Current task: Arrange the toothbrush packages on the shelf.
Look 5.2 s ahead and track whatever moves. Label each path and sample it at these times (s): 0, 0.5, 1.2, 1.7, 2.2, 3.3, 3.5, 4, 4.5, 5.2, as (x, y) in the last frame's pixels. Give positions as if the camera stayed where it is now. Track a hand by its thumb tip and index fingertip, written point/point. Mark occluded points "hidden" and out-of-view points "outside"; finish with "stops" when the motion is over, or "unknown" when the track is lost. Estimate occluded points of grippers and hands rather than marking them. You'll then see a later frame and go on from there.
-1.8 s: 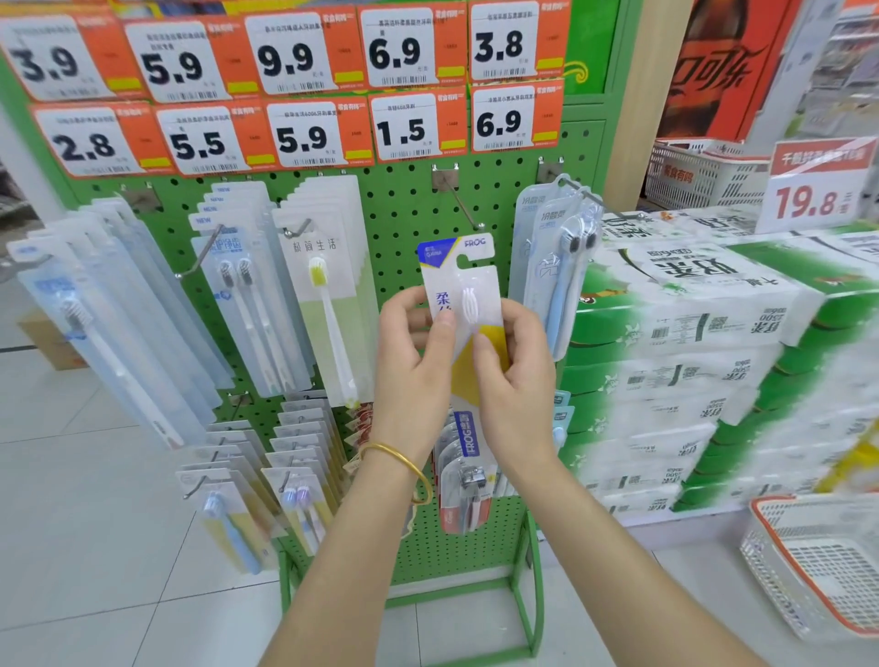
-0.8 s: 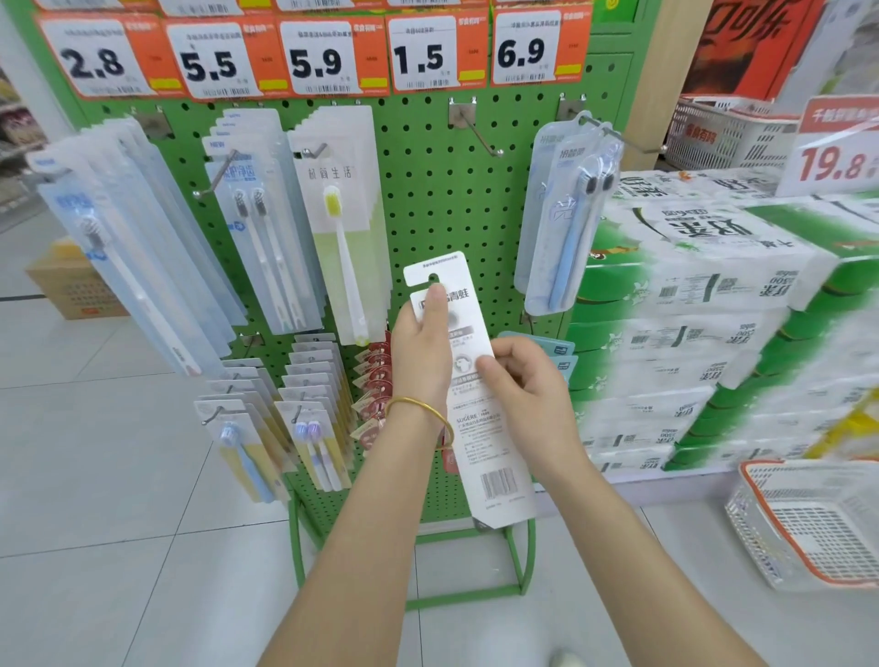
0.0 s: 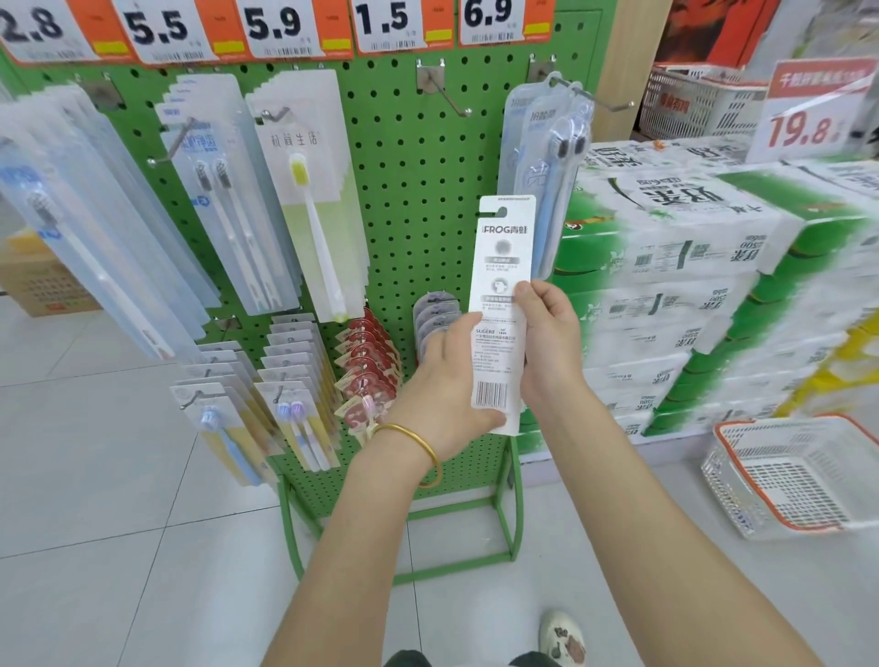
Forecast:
white and yellow FROG single toothbrush pack: (500, 316) (471, 301) (468, 276) (465, 240) (451, 213) (435, 179) stops
pale blue twin toothbrush pack: (558, 186) (558, 186) (558, 186) (558, 186) (558, 186) (558, 186) (558, 186) (556, 199) (596, 224) (639, 238)
left hand: (511, 412)/(484, 303) (479, 378)/(482, 333) (456, 235)/(433, 273) (452, 187)/(429, 227) (439, 195)/(425, 186) (478, 228)/(479, 209) (507, 224)/(504, 201) (534, 214)/(525, 183) (559, 226)/(552, 195) (600, 234)/(589, 203)
right hand: (516, 284)/(514, 288) (488, 290)/(483, 278) (487, 275)/(486, 266) (487, 223)/(485, 226) (470, 198)/(469, 201) (519, 243)/(515, 232) (574, 212)/(588, 194) (575, 188)/(572, 187) (611, 202)/(619, 196) (662, 209)/(667, 208)

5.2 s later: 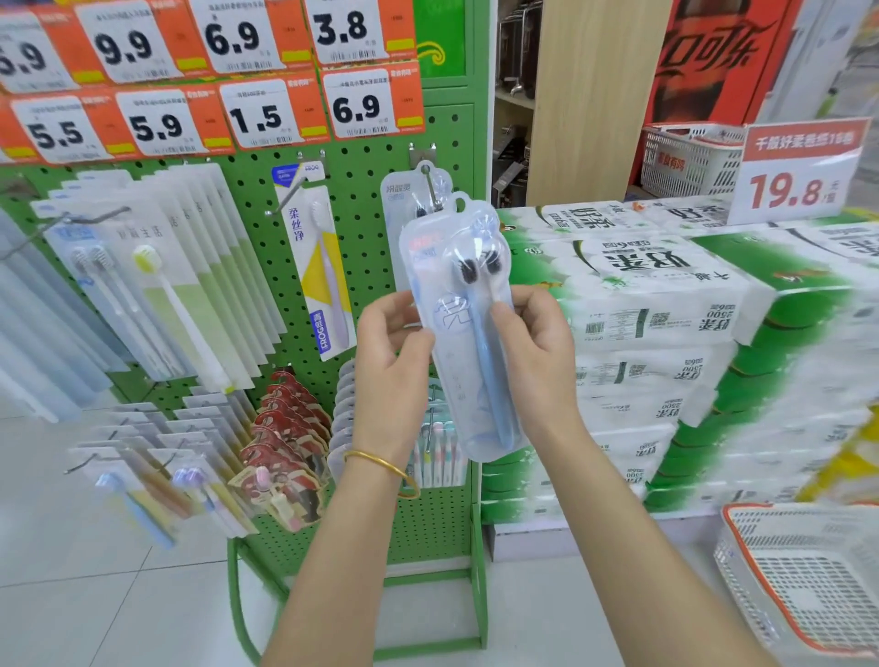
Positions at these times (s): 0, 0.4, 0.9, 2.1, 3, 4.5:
pale blue twin toothbrush pack: (467, 333) (489, 423) (491, 482) (494, 435) (447, 454) (433, 313)
left hand: (428, 328)/(420, 295) (467, 389)/(470, 409) (506, 479)/(460, 431) (509, 479)/(508, 453) (421, 358)/(418, 364) (404, 299)/(396, 280)
right hand: (495, 302)/(492, 303) (506, 392)/(505, 394) (506, 449)/(514, 462) (520, 421)/(517, 427) (472, 440)/(462, 448) (426, 318)/(448, 306)

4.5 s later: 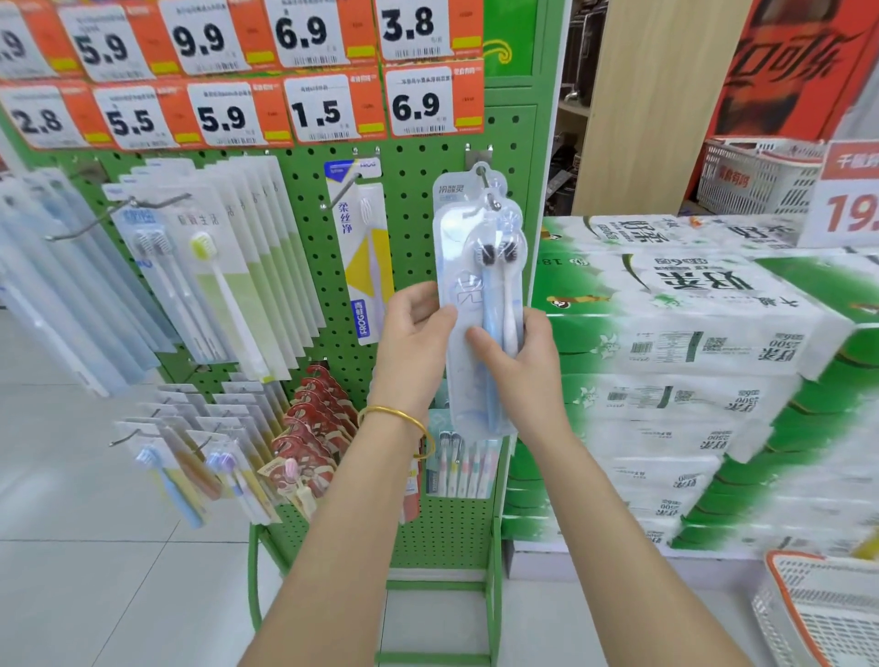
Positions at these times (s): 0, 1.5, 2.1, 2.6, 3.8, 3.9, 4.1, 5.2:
pale blue twin toothbrush pack: (481, 320) (469, 277) (477, 321) (496, 338) (505, 369) (504, 369) (491, 365) (475, 268)
pale blue twin toothbrush pack: (456, 206) (458, 270) (470, 313) (482, 330) (446, 348) (433, 345) (405, 342) (400, 354)
left hand: (450, 303)/(442, 283) (422, 307)/(421, 287) (430, 290)/(426, 276) (451, 296)/(454, 290) (425, 306)/(433, 293) (405, 309)/(411, 295) (361, 312)/(369, 297) (364, 331)/(373, 318)
right hand: (471, 324)/(494, 313) (461, 271)/(479, 253) (473, 295)/(484, 279) (496, 303)/(493, 269) (519, 315)/(517, 299) (518, 310)/(516, 294) (499, 308)/(500, 298) (487, 247)/(496, 244)

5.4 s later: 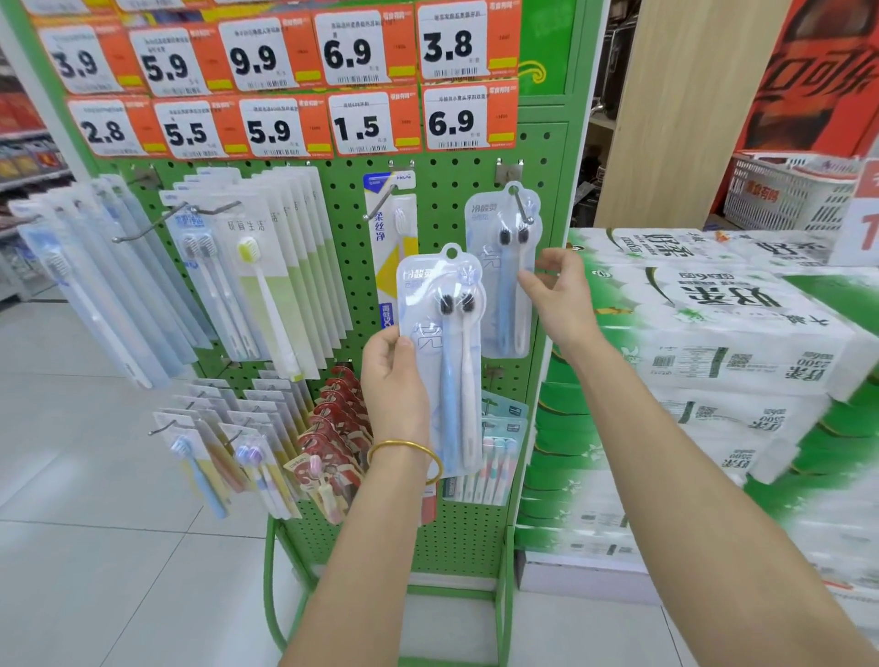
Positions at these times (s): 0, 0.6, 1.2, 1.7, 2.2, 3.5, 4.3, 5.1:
pale blue twin toothbrush pack: (441, 364) (522, 414) (591, 405) (592, 389) (546, 416) (534, 342) (504, 302) (501, 288)
left hand: (404, 338)/(413, 328) (507, 350)/(474, 313) (586, 502)/(581, 416) (534, 475)/(548, 415) (554, 421)/(558, 414) (502, 273)/(507, 266) (456, 299)/(458, 280) (446, 384)/(448, 364)
right hand: (526, 271)/(543, 254) (538, 399)/(522, 400) (612, 391)/(601, 386) (602, 400)/(615, 391) (577, 417)/(571, 411) (500, 382)/(547, 324) (465, 317)/(537, 298) (541, 397)/(561, 372)

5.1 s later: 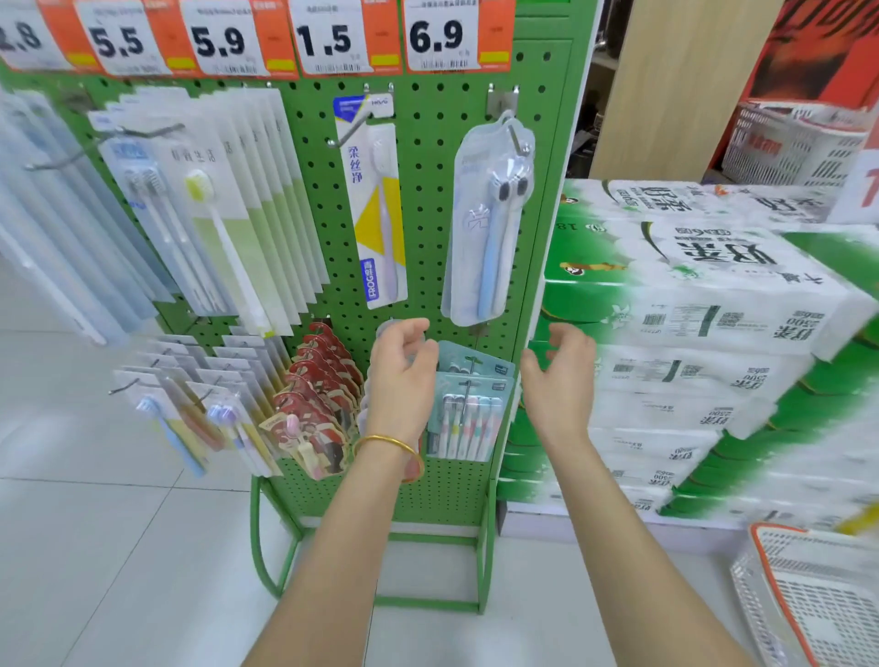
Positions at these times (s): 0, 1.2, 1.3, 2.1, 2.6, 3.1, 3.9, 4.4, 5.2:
teal five-toothbrush family pack: (467, 417) (466, 413) (466, 414) (469, 480) (474, 502) (529, 491) (647, 479) (591, 475) (565, 502)
left hand: (428, 343)/(431, 322) (413, 420)/(419, 402) (412, 421)/(419, 403) (416, 446)/(425, 426) (406, 443)/(408, 430) (510, 434)/(472, 399) (581, 543)/(603, 461) (563, 497)/(562, 472) (511, 384)/(511, 393)
right hand: (529, 357)/(551, 331) (478, 422)/(507, 401) (477, 425)/(497, 410) (495, 462)/(490, 454) (497, 467)/(488, 463) (542, 440)/(544, 444) (657, 437)/(650, 451) (610, 463)/(597, 460) (587, 468)/(551, 480)

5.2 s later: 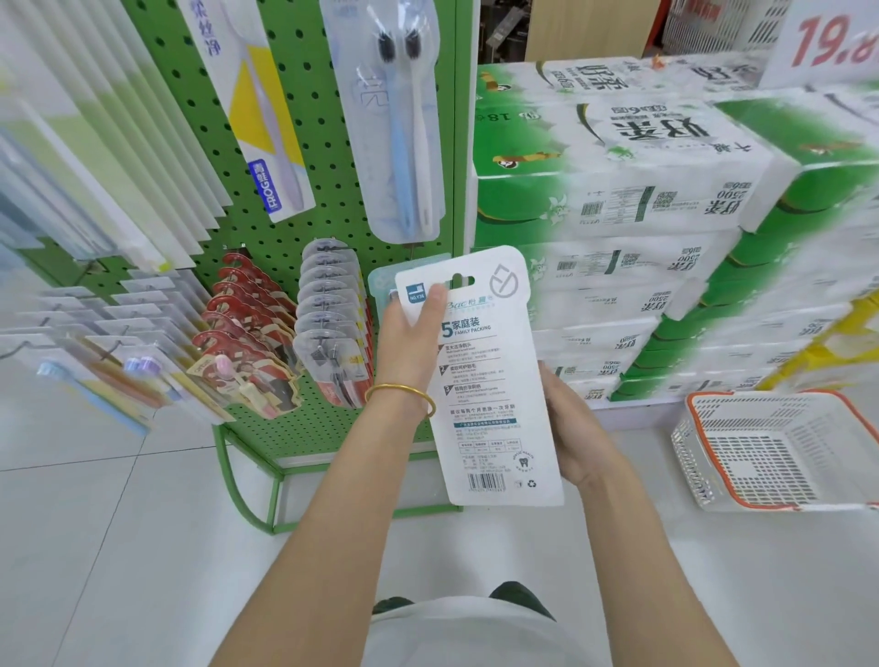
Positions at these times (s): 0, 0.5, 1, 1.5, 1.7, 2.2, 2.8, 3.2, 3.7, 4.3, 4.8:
teal five-toothbrush family pack: (483, 378) (485, 360) (447, 395) (420, 404) (418, 404) (423, 359) (418, 329) (418, 331) (420, 353) (423, 392) (423, 403)
teal five-toothbrush family pack: (389, 289) (389, 289) (389, 289) (389, 289) (389, 289) (389, 289) (389, 289) (396, 267) (397, 318) (391, 370) (390, 386)
left hand: (439, 282)/(443, 293) (451, 282)/(453, 306) (432, 334)/(422, 341) (369, 365)/(367, 339) (370, 366)/(359, 342) (365, 373)/(348, 339) (366, 367)/(354, 335) (364, 367)/(350, 336) (360, 373)/(349, 342) (363, 386)/(352, 363) (355, 369)/(372, 369)
right hand: (523, 355)/(493, 374) (488, 365)/(452, 384) (470, 378)/(471, 372) (447, 387)/(447, 387) (444, 387)/(445, 386) (448, 351)/(448, 345) (434, 333)/(434, 319) (436, 335)/(437, 321) (441, 358)/(445, 349) (444, 386)/(448, 381) (447, 397)/(448, 389)

